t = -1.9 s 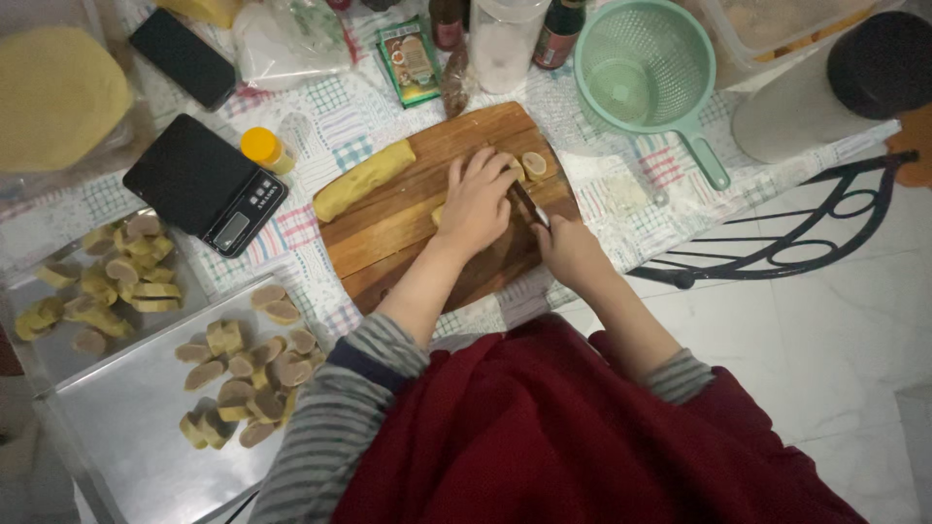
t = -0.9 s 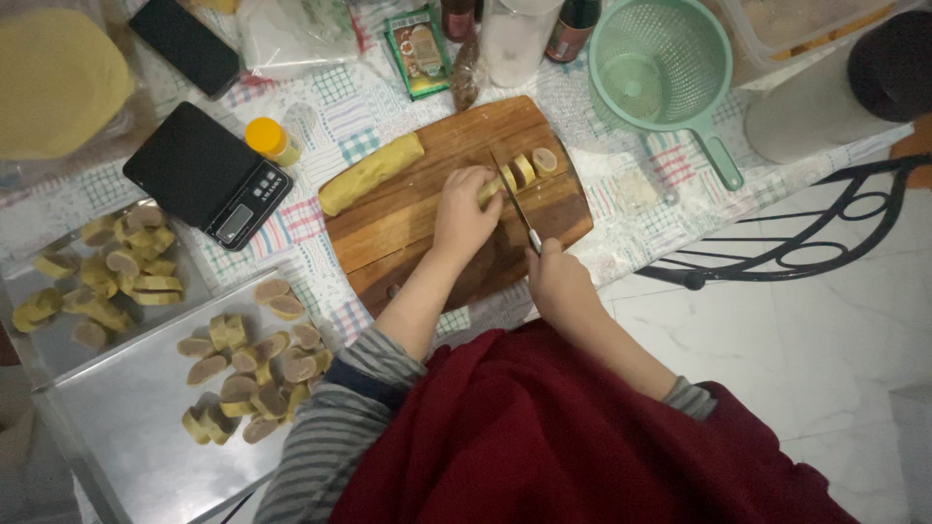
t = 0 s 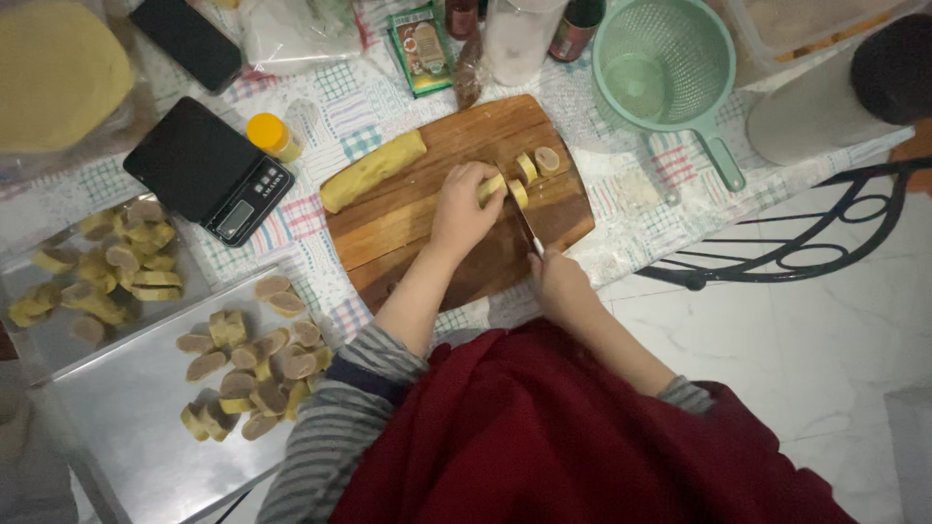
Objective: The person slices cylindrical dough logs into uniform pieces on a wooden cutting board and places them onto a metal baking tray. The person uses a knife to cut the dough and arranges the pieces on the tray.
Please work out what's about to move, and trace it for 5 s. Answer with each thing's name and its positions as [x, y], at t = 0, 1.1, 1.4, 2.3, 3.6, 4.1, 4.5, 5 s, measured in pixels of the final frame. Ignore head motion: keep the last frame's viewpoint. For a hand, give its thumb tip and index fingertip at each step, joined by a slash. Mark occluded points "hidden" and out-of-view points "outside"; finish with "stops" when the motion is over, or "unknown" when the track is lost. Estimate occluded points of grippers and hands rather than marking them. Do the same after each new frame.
kitchen knife: [523, 221] [521, 211] [517, 214] [516, 221] [507, 210] [502, 213] [502, 215] [505, 199]
left hand: [500, 190]/[494, 176] [498, 201]/[486, 176] [499, 202]/[488, 180] [497, 195]/[488, 175] [490, 209]/[480, 184] [489, 212]/[481, 187] [490, 208]/[480, 184] [486, 217]/[478, 183]
right hand: [531, 254]/[546, 265] [532, 254]/[550, 262] [529, 257]/[546, 265] [520, 249]/[533, 261] [518, 251]/[534, 259] [511, 249]/[525, 261] [511, 250]/[523, 261] [515, 229]/[528, 246]

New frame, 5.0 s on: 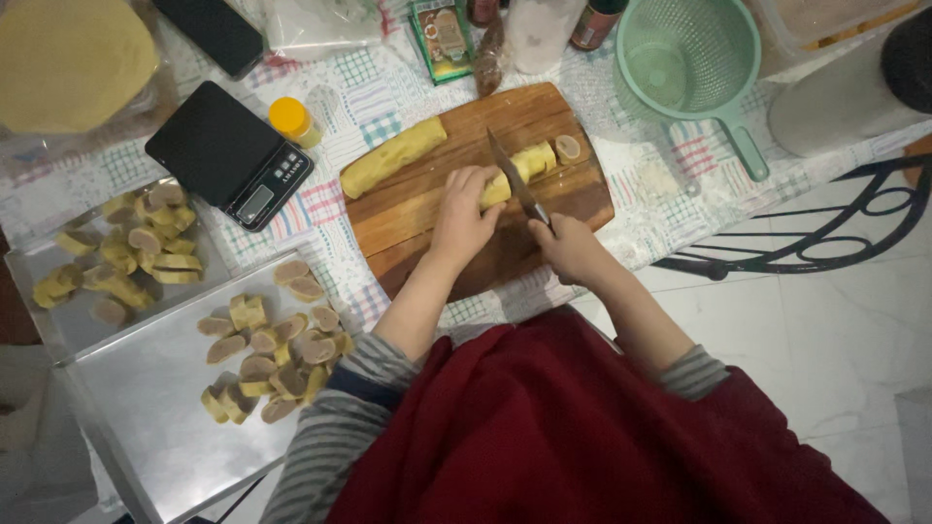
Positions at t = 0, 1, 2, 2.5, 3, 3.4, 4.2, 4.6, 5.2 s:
kitchen knife: [521, 189] [525, 197] [507, 216] [511, 224] [509, 182] [516, 197] [508, 219] [505, 224] [511, 230]
left hand: [502, 207]/[495, 171] [471, 193]/[477, 142] [493, 210]/[484, 186] [489, 205]/[481, 185] [487, 207]/[480, 156] [486, 199]/[503, 160] [486, 206]/[473, 184] [485, 207]/[475, 189] [488, 210]/[479, 191]
right hand: [531, 220]/[543, 237] [535, 236]/[552, 243] [520, 256]/[535, 267] [519, 252]/[532, 265] [526, 210]/[541, 226] [525, 218]/[545, 221] [523, 256]/[539, 265] stops

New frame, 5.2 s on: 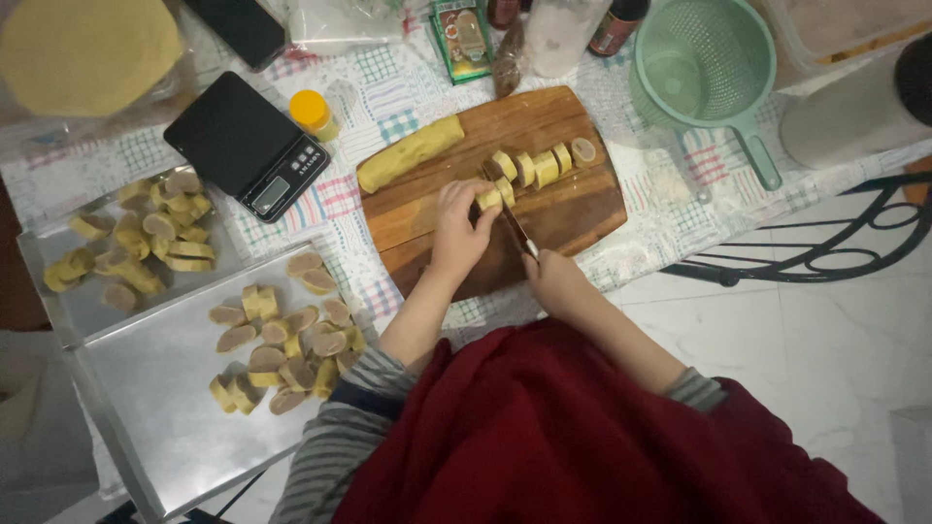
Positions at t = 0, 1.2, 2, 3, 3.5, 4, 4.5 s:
kitchen knife: [518, 230] [508, 232] [509, 234] [521, 191] [570, 128] [601, 104] [521, 191]
left hand: [497, 209]/[488, 189] [482, 213]/[471, 197] [482, 213]/[473, 198] [471, 160]/[473, 136] [515, 106]/[523, 90] [548, 116]/[539, 76] [424, 161]/[406, 135]
right hand: [526, 254]/[539, 269] [521, 263]/[539, 275] [516, 259]/[533, 272] [550, 226]/[566, 250] [592, 160]/[606, 199] [617, 149]/[634, 177] [554, 220]/[556, 237]

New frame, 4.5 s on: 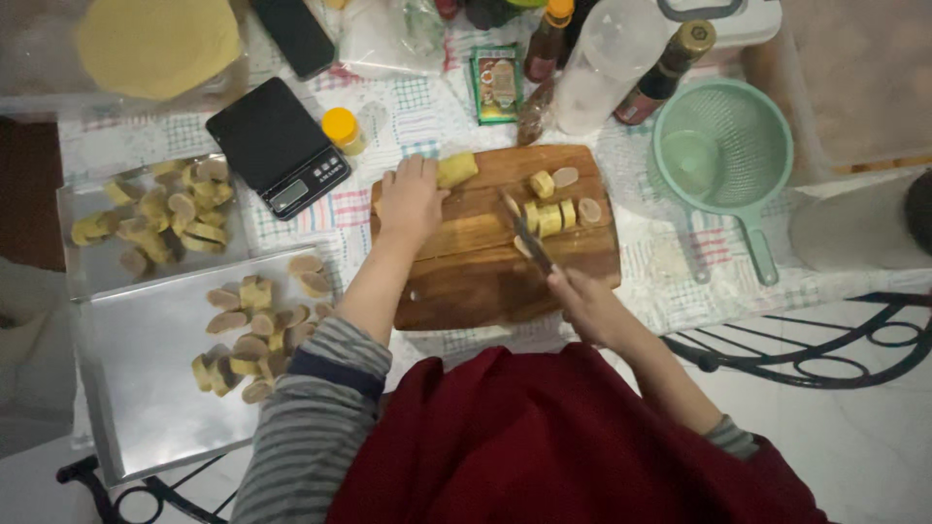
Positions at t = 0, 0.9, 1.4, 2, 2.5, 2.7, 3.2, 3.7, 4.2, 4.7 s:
kitchen knife: [532, 243] [488, 261] [484, 258] [478, 247] [490, 245] [491, 245] [478, 258] [472, 264] [470, 252] [481, 249]
yellow filled dough log: [431, 179] [430, 247] [430, 248] [426, 249] [419, 253] [419, 254] [426, 246] [423, 254] [418, 252] [411, 257]
left hand: [445, 195]/[433, 167] [464, 247]/[459, 218] [463, 246]/[458, 224] [462, 244]/[457, 222] [454, 254]/[470, 217] [455, 236]/[480, 215] [451, 249]/[444, 220] [451, 250]/[445, 228] [453, 248]/[446, 228] [454, 258]/[464, 232]
right hand: [558, 278]/[557, 293] [498, 297]/[514, 306] [491, 293]/[506, 309] [484, 277]/[495, 294] [495, 266]/[512, 267] [494, 264]/[516, 236] [488, 293]/[503, 304] [478, 297]/[493, 310] [474, 280]/[487, 295] [491, 275]/[508, 285]

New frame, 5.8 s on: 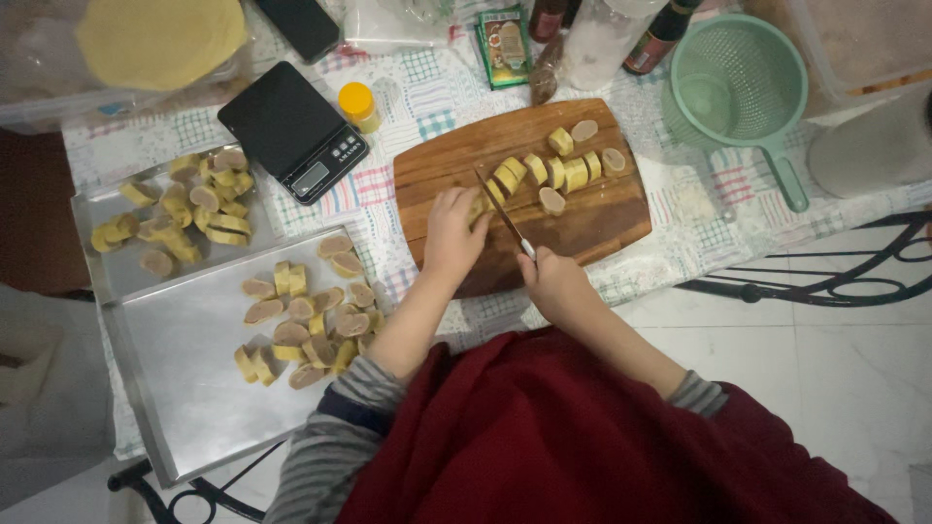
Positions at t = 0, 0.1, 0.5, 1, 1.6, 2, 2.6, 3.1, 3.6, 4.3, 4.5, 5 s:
kitchen knife: [508, 223] [508, 223] [508, 226] [507, 226] [498, 215] [512, 221] [497, 207] [507, 224] [508, 231] [501, 228] [512, 239] [507, 219]
left hand: [487, 214]/[479, 188] [485, 218]/[478, 191] [485, 222]/[478, 192] [486, 223]/[477, 192] [488, 218]/[482, 193] [491, 225]/[477, 180] [479, 241]/[457, 200] [487, 238]/[471, 201] [487, 229]/[475, 197] stops
right hand: [522, 256]/[537, 266] [522, 256]/[539, 267] [520, 256]/[536, 267] [519, 255]/[534, 271] [507, 238]/[521, 254] [527, 248]/[543, 257] [524, 240]/[528, 242] [524, 258]/[539, 265] [523, 261]/[541, 269] [511, 250]/[527, 264] [524, 263]/[539, 280] [526, 251]/[541, 265]

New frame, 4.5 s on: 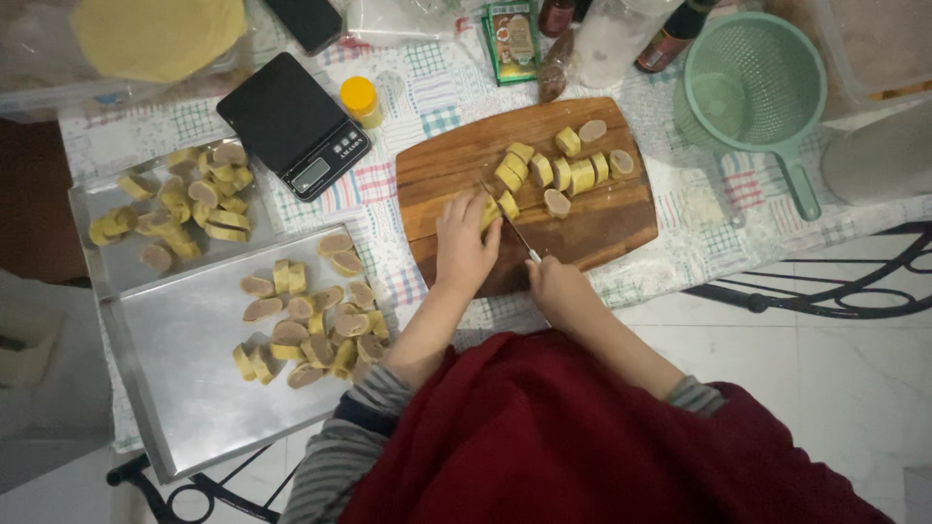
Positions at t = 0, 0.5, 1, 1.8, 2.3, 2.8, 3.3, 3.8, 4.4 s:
kitchen knife: [518, 236] [514, 216] [513, 232] [505, 230] [506, 218] [510, 235] [516, 228] [524, 242] [496, 232]
yellow filled dough log: [482, 218] [482, 221] [480, 220] [475, 222] [473, 220] [474, 220] [459, 223] [443, 227] [465, 224]
left hand: [497, 222]/[485, 192] [500, 227]/[480, 194] [488, 226]/[477, 201] [488, 225]/[474, 201] [488, 223]/[472, 197] [485, 227]/[473, 199] [485, 237]/[499, 204] [480, 232]/[507, 205] [474, 235]/[461, 205]
right hand: [531, 261]/[546, 278] [533, 248]/[548, 263] [530, 263]/[548, 276] [513, 250]/[528, 264] [525, 243]/[538, 257] [523, 261]/[540, 274] [531, 247]/[549, 256] [534, 265]/[555, 276] [515, 265]/[529, 274]

